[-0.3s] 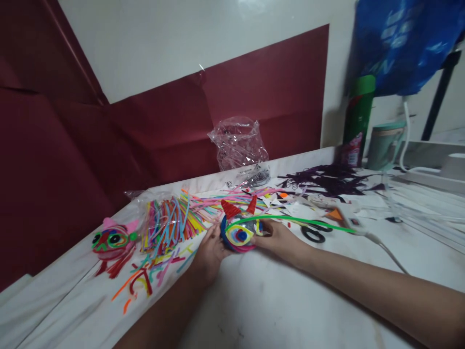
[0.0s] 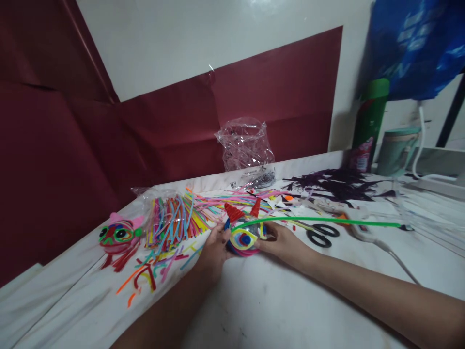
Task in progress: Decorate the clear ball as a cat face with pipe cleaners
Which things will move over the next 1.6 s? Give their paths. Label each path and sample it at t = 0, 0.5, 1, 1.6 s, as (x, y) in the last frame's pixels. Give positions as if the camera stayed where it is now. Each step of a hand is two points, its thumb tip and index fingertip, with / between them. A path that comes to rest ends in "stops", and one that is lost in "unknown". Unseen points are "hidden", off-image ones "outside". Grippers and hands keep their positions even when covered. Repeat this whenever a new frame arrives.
left hand: (232, 228)/(231, 224) (233, 227)/(230, 225) (240, 237)/(226, 220) (213, 221)/(213, 219)
right hand: (251, 241)/(250, 229) (252, 239)/(250, 226) (257, 228)/(252, 223) (257, 231)/(254, 222)

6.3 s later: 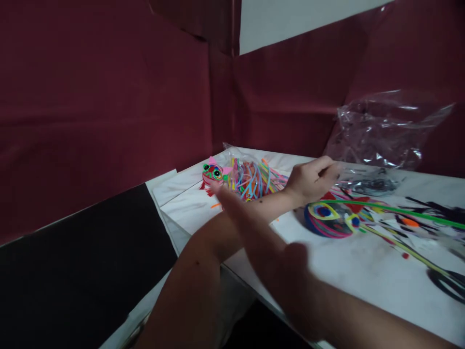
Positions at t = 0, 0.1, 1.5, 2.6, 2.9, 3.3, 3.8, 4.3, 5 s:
left hand: (340, 168)/(332, 181) (333, 164)/(327, 177) (316, 193)/(308, 189) (316, 188)/(310, 192) (337, 211)/(320, 194) (339, 211)/(326, 197) (335, 210)/(324, 199) (335, 218)/(324, 200) (305, 189)/(302, 193)

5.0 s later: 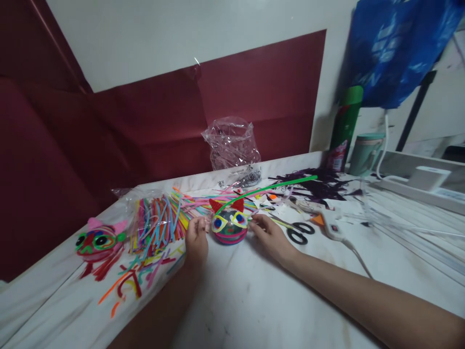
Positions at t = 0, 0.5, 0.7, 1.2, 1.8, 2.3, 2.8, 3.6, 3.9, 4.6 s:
right hand: (250, 223)/(251, 220) (257, 215)/(261, 224) (256, 217)/(267, 227) (256, 219)/(265, 230) (254, 223)/(262, 231) (251, 226)/(261, 237) (251, 227)/(259, 238) stops

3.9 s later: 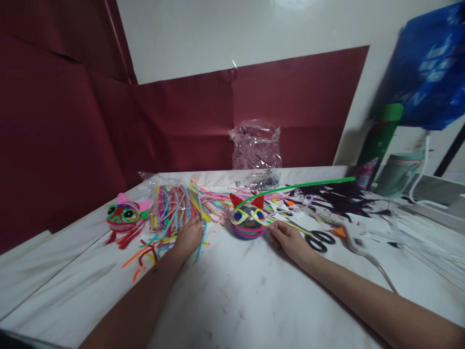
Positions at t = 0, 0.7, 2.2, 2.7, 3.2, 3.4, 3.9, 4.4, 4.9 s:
left hand: (201, 227)/(205, 222) (193, 222)/(198, 221) (207, 232)/(211, 235) (196, 225)/(191, 220) (207, 232)/(208, 227) (195, 224)/(198, 214) (194, 222)/(185, 219) (197, 227)/(192, 224) (200, 235)/(201, 235)

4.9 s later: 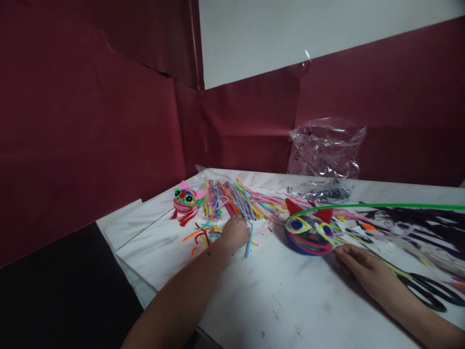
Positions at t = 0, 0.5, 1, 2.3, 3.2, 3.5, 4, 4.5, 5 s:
left hand: (247, 229)/(247, 230) (230, 212)/(230, 207) (212, 210)/(208, 205) (214, 213)/(218, 207) (201, 204)/(202, 202) (202, 204)/(200, 202) (205, 210)/(201, 207) (206, 209)/(203, 209) (207, 210)/(209, 212)

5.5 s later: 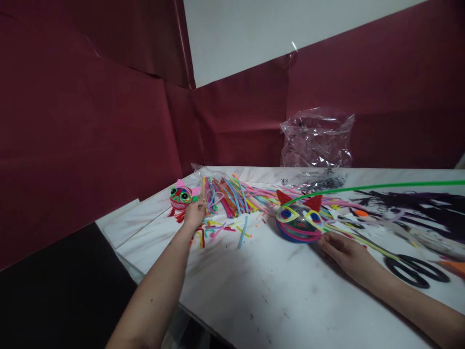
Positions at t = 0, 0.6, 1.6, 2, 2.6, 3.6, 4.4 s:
left hand: (204, 206)/(207, 209) (205, 206)/(207, 209) (206, 207)/(209, 209) (207, 206)/(209, 208) (208, 205)/(209, 209) (209, 205)/(210, 208) (216, 201)/(215, 201)
right hand: (315, 240)/(325, 252) (315, 241)/(328, 253) (314, 242)/(328, 252) (314, 240)/(327, 250) (314, 238)/(329, 248) (314, 238)/(327, 248) (354, 202)/(356, 199)

